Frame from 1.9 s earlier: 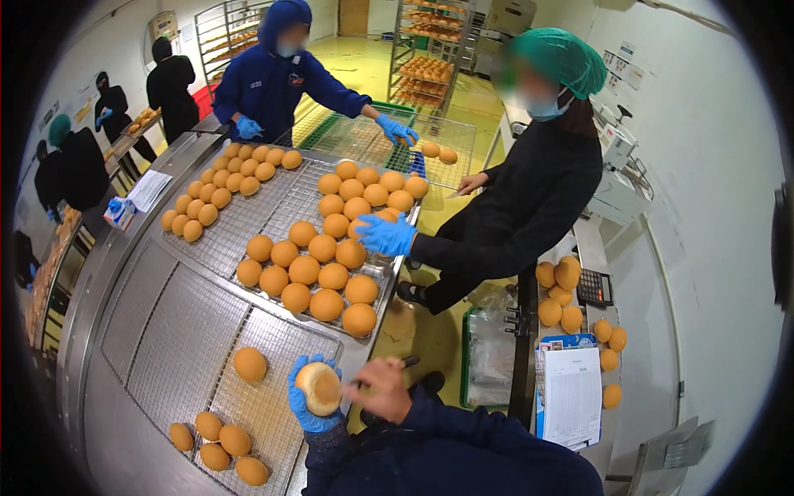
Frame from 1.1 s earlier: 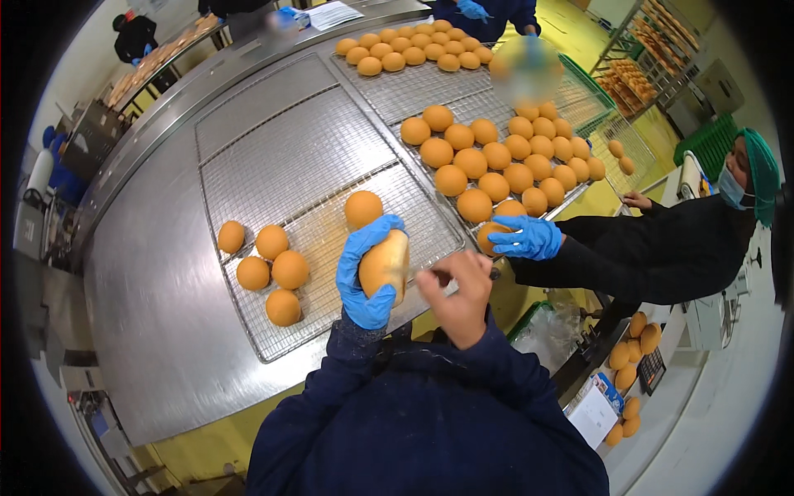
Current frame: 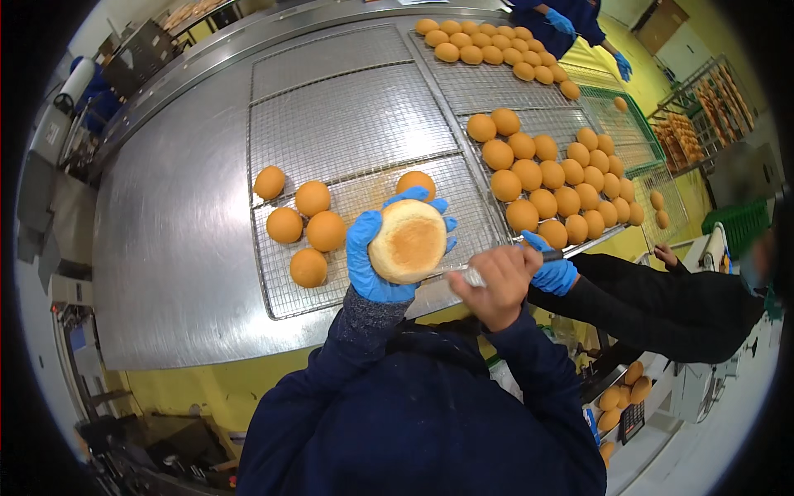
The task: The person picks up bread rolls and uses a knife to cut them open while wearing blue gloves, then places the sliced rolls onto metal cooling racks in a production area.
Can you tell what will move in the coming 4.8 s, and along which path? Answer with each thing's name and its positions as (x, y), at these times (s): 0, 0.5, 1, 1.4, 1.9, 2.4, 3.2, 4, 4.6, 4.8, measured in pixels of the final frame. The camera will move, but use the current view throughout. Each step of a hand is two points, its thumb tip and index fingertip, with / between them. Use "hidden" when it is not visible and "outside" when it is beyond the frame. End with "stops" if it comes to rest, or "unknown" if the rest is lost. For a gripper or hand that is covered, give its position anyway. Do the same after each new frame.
small knife with dark handle: (496, 267) (490, 213) (476, 174) (492, 204) (558, 260) (573, 255) (591, 224) (694, 179) (543, 258) (568, 246)
round golden bread roll: (407, 241) (405, 236) (409, 216) (428, 241) (529, 130) (524, 121) stops
round golden bread roll: (416, 186) (416, 186) (416, 186) (416, 186) (416, 186) (416, 186) (407, 197) (402, 189) (412, 196) (513, 184)
left hand: (364, 209)/(420, 191) (358, 212)/(404, 189) (362, 205)/(409, 181) (389, 229)/(411, 216) (528, 136)/(512, 121) (527, 134)/(517, 117) (400, 202)/(375, 180) (390, 188)/(372, 169) (397, 168)/(389, 165) (463, 152)/(479, 159)
right hand: (470, 245)/(486, 249) (446, 217)/(470, 212) (463, 176)/(478, 181) (470, 215)/(484, 218) (550, 252)/(550, 262) (572, 249)/(571, 258) (590, 217)/(590, 213) (696, 179)/(703, 179) (551, 255)/(537, 259) (571, 245)/(560, 251)

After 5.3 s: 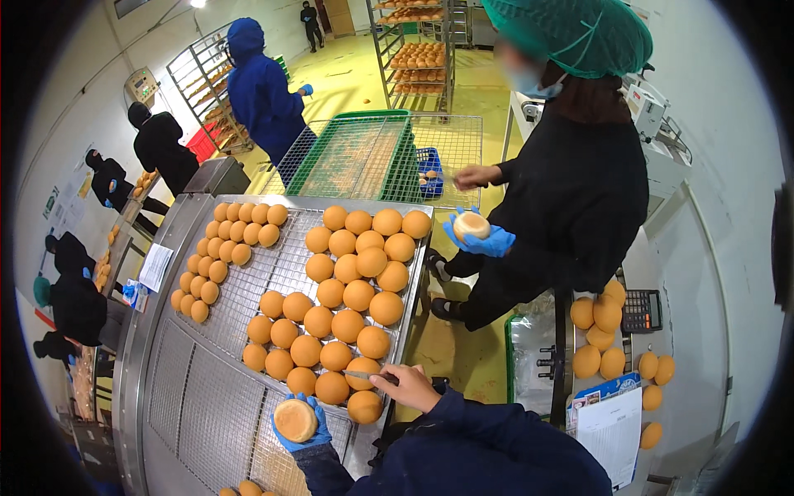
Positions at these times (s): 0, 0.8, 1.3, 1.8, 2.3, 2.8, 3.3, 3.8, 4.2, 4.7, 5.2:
small knife with dark handle: (378, 378) outside outside (317, 474) (304, 489) outside (332, 492) (374, 491) (388, 495) outside outside
round golden bread roll: (295, 420) outside outside outside outside outside outside outside outside outside outside
left hand: (268, 418)/(284, 396) outside/(276, 491) outside outside outside outside outside outside outside outside/(306, 488) outside
right hand: (374, 380)/(382, 381) outside outside (304, 477)/(303, 460) outside/(300, 488) outside outside/(337, 491) (359, 474)/(360, 484) (379, 486)/(379, 495) outside outside

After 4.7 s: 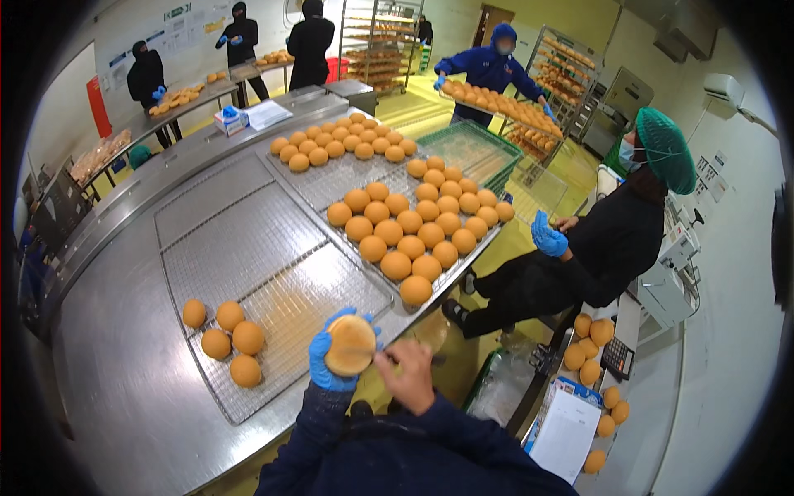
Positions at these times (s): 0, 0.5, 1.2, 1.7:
small knife with dark handle: (390, 358) (370, 357) (383, 310) (397, 338)
round golden bread roll: (350, 345) (321, 349) (317, 340) (322, 349)
left hand: (315, 334)/(345, 312) (295, 342)/(315, 313) (306, 346)/(307, 306) (355, 370)/(315, 316)
right hand: (383, 350)/(389, 352) (349, 353)/(360, 353) (371, 316)/(383, 320) (365, 339)/(383, 330)

